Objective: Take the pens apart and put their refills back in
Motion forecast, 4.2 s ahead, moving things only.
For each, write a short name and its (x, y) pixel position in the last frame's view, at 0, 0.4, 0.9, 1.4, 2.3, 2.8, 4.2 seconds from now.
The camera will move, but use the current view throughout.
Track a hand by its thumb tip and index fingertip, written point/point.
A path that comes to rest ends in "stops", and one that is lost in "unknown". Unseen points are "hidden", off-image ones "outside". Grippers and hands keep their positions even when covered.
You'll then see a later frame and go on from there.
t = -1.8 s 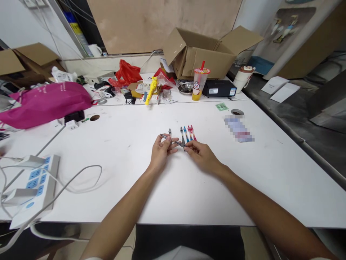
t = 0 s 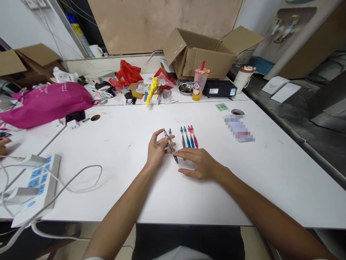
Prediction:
black gel pen: (171, 147) (172, 148) (174, 148) (175, 139) stops
black gel pen: (183, 138) (183, 138) (183, 138) (183, 138) (184, 137) (172, 141) (172, 141)
left hand: (171, 137)/(165, 132) (171, 137)/(166, 132) (171, 137)/(166, 130) (168, 143)/(171, 138) (170, 141)/(172, 140) (168, 133)/(170, 135) (172, 136)/(171, 139)
right hand: (180, 171)/(172, 155) (180, 170)/(172, 155) (179, 165)/(173, 157) (177, 154)/(173, 151) (189, 143)/(183, 139) (188, 145)/(183, 146) (185, 145)/(185, 142)

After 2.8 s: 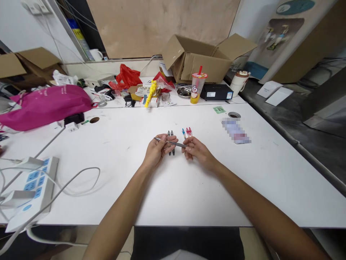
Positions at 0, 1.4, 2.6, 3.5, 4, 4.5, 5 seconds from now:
black gel pen: (170, 142) (170, 143) (160, 139) (158, 137) (165, 141) stops
black ink refill: hidden hidden (179, 142) (186, 139) (180, 144) stops
left hand: (167, 135)/(169, 137) (171, 138)/(170, 141) (162, 134)/(161, 138) (159, 132)/(158, 137) (168, 136)/(165, 140) stops
right hand: (186, 146)/(181, 148) (184, 147)/(183, 144) (189, 143)/(187, 143) (193, 139)/(192, 145) (189, 143)/(185, 147) (188, 147)/(185, 144) (187, 148)/(182, 144)

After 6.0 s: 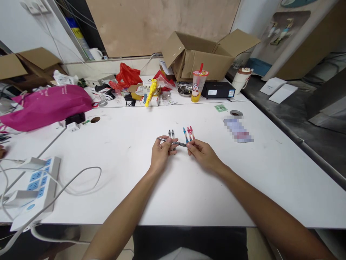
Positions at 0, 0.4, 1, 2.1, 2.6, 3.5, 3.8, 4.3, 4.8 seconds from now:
black gel pen: (172, 142) (173, 142) (174, 143) (174, 149) (181, 141) (177, 140) stops
blue gel pen: (185, 135) (185, 135) (185, 135) (185, 135) (185, 135) (185, 135) (186, 140) (185, 140) (178, 135)
left hand: (173, 138)/(168, 139) (172, 137)/(169, 141) (174, 139)/(170, 140) (172, 138)/(165, 133) (167, 137)/(164, 133) (170, 139)/(170, 140) (169, 139)/(170, 140) (169, 139)/(170, 140) (166, 135)/(169, 135)
right hand: (187, 146)/(186, 147) (187, 148)/(186, 147) (186, 148)/(185, 152) (185, 152)/(180, 147) (182, 155)/(177, 147) (178, 153)/(174, 146) (189, 152)/(182, 144) (188, 151)/(184, 147) (191, 146)/(184, 142)

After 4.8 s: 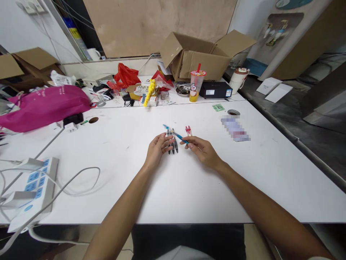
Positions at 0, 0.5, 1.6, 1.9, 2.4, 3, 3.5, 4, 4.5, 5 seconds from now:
blue gel pen: (176, 134) (171, 140) (172, 141) (164, 140) (159, 137) (163, 138) (157, 137) (167, 140) (163, 138) (169, 139)
blue pen grip section: hidden hidden hidden (189, 141) (200, 134) (198, 142) (201, 140) (197, 144) (194, 144) (189, 144)
blue ink refill: hidden hidden hidden (177, 141) (176, 138) (179, 140) (184, 138) (180, 142) (177, 141) (179, 142)
left hand: (165, 135)/(168, 135) (170, 136)/(167, 137) (168, 136)/(168, 140) (163, 136)/(164, 140) (159, 133)/(159, 138) (164, 134)/(163, 138) (154, 134)/(156, 136) (167, 135)/(166, 138) (163, 133)/(162, 137) (170, 137)/(169, 137)
right hand: (189, 145)/(182, 141) (182, 148)/(182, 155) (184, 145)/(182, 143) (186, 144)/(185, 142) (196, 136)/(196, 134) (188, 141)/(187, 144) (191, 139)/(190, 144) (188, 141)/(187, 149) (187, 145)/(184, 144) (185, 146)/(183, 143)

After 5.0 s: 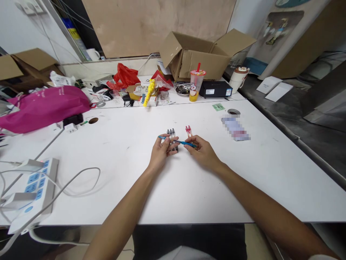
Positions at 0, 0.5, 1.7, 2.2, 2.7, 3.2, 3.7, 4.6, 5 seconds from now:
blue gel pen: (169, 139) (173, 141) (170, 143) (171, 147) (182, 140) (179, 140) stops
red pen with blue grip: (188, 132) (188, 132) (188, 132) (188, 132) (188, 132) (192, 139) (193, 138) (177, 141) (174, 142)
left hand: (170, 137)/(169, 137) (171, 137)/(168, 139) (166, 136)/(159, 132) (166, 136)/(161, 133) (166, 137)/(167, 137) (168, 138)/(168, 139) stops
right hand: (186, 146)/(184, 143) (188, 142)/(186, 148) (187, 143)/(184, 151) (179, 157)/(186, 163) (183, 149)/(188, 158) (190, 143)/(196, 148) (189, 145)/(193, 146) (183, 147)/(186, 156) (185, 144)/(185, 141)

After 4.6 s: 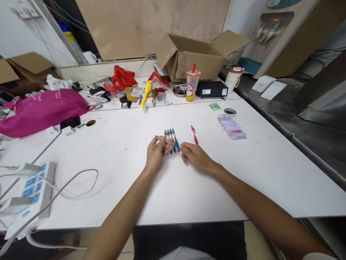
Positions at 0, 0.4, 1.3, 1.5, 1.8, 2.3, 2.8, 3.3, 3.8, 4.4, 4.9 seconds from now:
red pen with blue grip: (169, 141) (169, 142) (155, 139) (155, 139) (157, 139) (152, 138) (156, 138) (157, 139) (160, 140) (162, 141) (170, 143)
blue pen grip section: hidden hidden (198, 134) (194, 133) (195, 141) (199, 138) (198, 140) (196, 142) (192, 144) (189, 145) hidden
red ink refill: hidden hidden (173, 137) (175, 138) (176, 139) (180, 137) (179, 139) (173, 139) (174, 142) (176, 142) hidden
left hand: (166, 136)/(165, 140) (165, 136)/(165, 140) (153, 137)/(154, 140) (154, 135)/(154, 139) (157, 134)/(158, 138) (150, 135)/(151, 137) (156, 134)/(157, 138) (157, 134)/(158, 138) (160, 135)/(161, 138) (164, 136)/(164, 139) (167, 138)/(167, 141)
right hand: (180, 148)/(183, 156) (182, 144)/(182, 141) (195, 134)/(197, 134) (195, 133)/(193, 133) (185, 141)/(185, 144) (188, 139)/(187, 140) (185, 141)/(185, 141) (187, 140)/(183, 141) (184, 145)/(181, 142) (183, 147)/(178, 141) (182, 146)/(182, 146)

